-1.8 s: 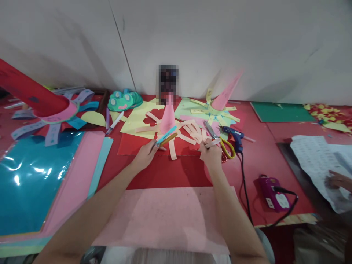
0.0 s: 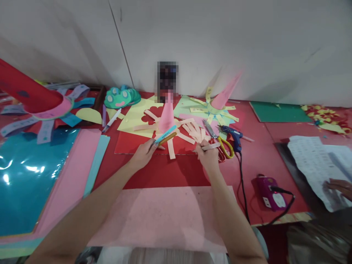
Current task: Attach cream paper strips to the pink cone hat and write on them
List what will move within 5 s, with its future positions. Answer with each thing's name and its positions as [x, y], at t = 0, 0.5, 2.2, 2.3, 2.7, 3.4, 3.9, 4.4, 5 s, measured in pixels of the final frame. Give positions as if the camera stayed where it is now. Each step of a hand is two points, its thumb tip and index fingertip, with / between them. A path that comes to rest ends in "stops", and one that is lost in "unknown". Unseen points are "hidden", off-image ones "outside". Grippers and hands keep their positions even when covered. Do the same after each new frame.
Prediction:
light blue marker: [166, 135] [165, 135] [179, 149] [156, 143] [165, 140] [171, 138] [187, 143] [188, 144] [198, 162]
mustard yellow marker: [167, 139] [167, 138] [203, 152] [202, 151] [197, 147] [198, 152] [191, 157] [188, 162] [182, 172]
grey-beige marker: [210, 147] [217, 148] [203, 142] stops
left hand: [158, 142]/[161, 145] [158, 142]/[160, 145] [160, 157]/[158, 165] [147, 154]/[147, 162] [155, 149]/[155, 154] [162, 147]/[165, 155] [174, 152]/[173, 159] [174, 156]/[174, 159] [181, 165]/[179, 170]
right hand: [199, 144]/[202, 151] [206, 141]/[206, 149] [196, 148]/[194, 156] unknown

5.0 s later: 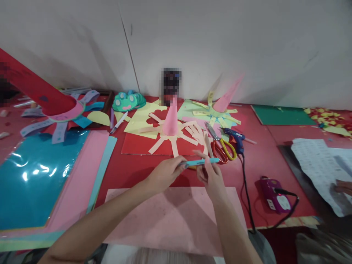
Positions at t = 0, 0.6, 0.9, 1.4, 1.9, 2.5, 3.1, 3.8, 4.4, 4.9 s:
light blue marker: [201, 162] [205, 148] [198, 148] [205, 149] [212, 153] [200, 164] [198, 167] [191, 173] [185, 173] [110, 107]
left hand: [185, 164]/[184, 169] [155, 163]/[149, 173] [155, 161]/[151, 170] [155, 163]/[153, 170] [161, 165]/[161, 170] [182, 167]/[184, 171] [181, 173]/[180, 172] [174, 173]/[177, 172] [165, 173]/[171, 171] [110, 121]/[106, 121]
right hand: [204, 156]/[194, 157] [204, 144]/[200, 148] [194, 145]/[191, 150] [200, 145]/[198, 150] [207, 148]/[202, 152] [199, 158]/[192, 165] [195, 161]/[189, 168] [190, 173]/[191, 168] [192, 173]/[191, 164] [186, 152]/[181, 149]

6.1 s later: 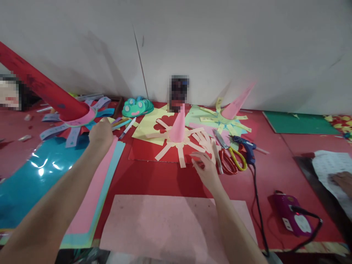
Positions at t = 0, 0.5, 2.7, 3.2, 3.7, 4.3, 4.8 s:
purple marker: [117, 121] [120, 114] [184, 171] [184, 171] [192, 166] [238, 160] [210, 158]
white marker with dark blue end: [130, 125] [130, 125] [219, 160] [214, 169] [208, 179] stops
left hand: [106, 129]/[105, 125] [118, 126]/[116, 121] [168, 171]/[172, 170] [168, 171]/[172, 168] [180, 173]/[177, 176] [178, 174]/[173, 180] [173, 172]/[173, 170]
right hand: [194, 160]/[189, 156] [194, 159]/[190, 156] [208, 154]/[209, 161] unknown

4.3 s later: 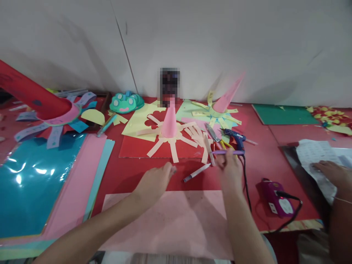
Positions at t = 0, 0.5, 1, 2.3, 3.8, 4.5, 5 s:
purple marker: [228, 153] [202, 152] [210, 151] [205, 161] [193, 167] [188, 171] [188, 171]
white marker with dark blue end: [197, 172] [197, 172] [197, 172] [197, 172] [192, 176] [212, 172] [199, 172]
left hand: [170, 170]/[166, 176] [165, 168]/[166, 166] [165, 167]/[166, 164] [180, 166]/[178, 169] [185, 178]/[185, 169] [177, 173]/[177, 176] [180, 176]/[178, 177]
right hand: [224, 149]/[220, 161] [197, 151]/[194, 153] [205, 151]/[203, 153] [203, 159]/[198, 162] [204, 178]/[194, 171] [219, 169]/[221, 168] [201, 168]/[205, 169]

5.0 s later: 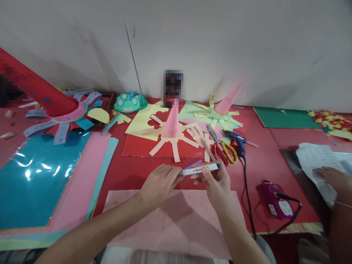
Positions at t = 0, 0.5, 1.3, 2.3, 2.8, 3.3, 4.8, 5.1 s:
grey-beige marker: [208, 150] [208, 150] [207, 148] [211, 157] [219, 160] [200, 166] [204, 175] [145, 139]
purple marker: [193, 165] [193, 165] [193, 165] [190, 168] [190, 170] [181, 172] stops
white marker with dark blue end: [201, 169] [187, 174] [114, 127] [115, 124] stops
left hand: [182, 174]/[180, 176] [169, 177]/[169, 179] [112, 131]/[108, 135] [180, 174]/[177, 173] [168, 176]/[174, 175] [199, 174]/[191, 191] [184, 181]/[183, 188] [137, 148]/[135, 155]
right hand: [202, 167]/[207, 168] [189, 170]/[193, 172] [206, 150]/[206, 145] [195, 151]/[201, 159] [205, 153]/[207, 158] [198, 158]/[198, 162] [195, 165]/[178, 165] [193, 160]/[181, 154]

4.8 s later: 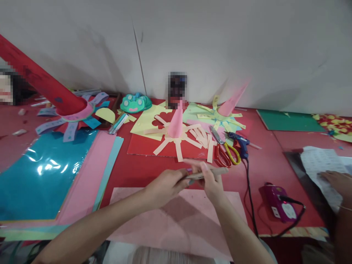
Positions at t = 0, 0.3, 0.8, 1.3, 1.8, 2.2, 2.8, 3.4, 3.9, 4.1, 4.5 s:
mustard yellow marker: hidden hidden hidden [116, 121] [171, 159] [173, 163] [177, 169] stops
grey-beige marker: [208, 174] [150, 138] [139, 133] [129, 129] [129, 129] [129, 129] [129, 129] hidden hidden hidden hidden
purple marker: [188, 170] [188, 170] [188, 170] [187, 169] [205, 149] [191, 158] [122, 133] [124, 116] [119, 116] stops
left hand: [188, 179]/[186, 186] [142, 147]/[140, 153] [116, 124]/[111, 125] [109, 129]/[107, 127] [152, 167]/[157, 166] [174, 169]/[173, 168] [123, 130]/[118, 129] [132, 129]/[133, 127] [123, 128]/[125, 124] [124, 127]/[123, 121] [123, 125]/[122, 118]
right hand: [199, 164]/[181, 164] [196, 160]/[185, 153] [192, 159]/[184, 159] [194, 170]/[190, 170] [204, 149]/[204, 150] [183, 164]/[183, 161] [191, 157]/[189, 156] [189, 158]/[186, 157] [190, 158]/[186, 157] [191, 158]/[187, 158] [186, 174]/[181, 166]

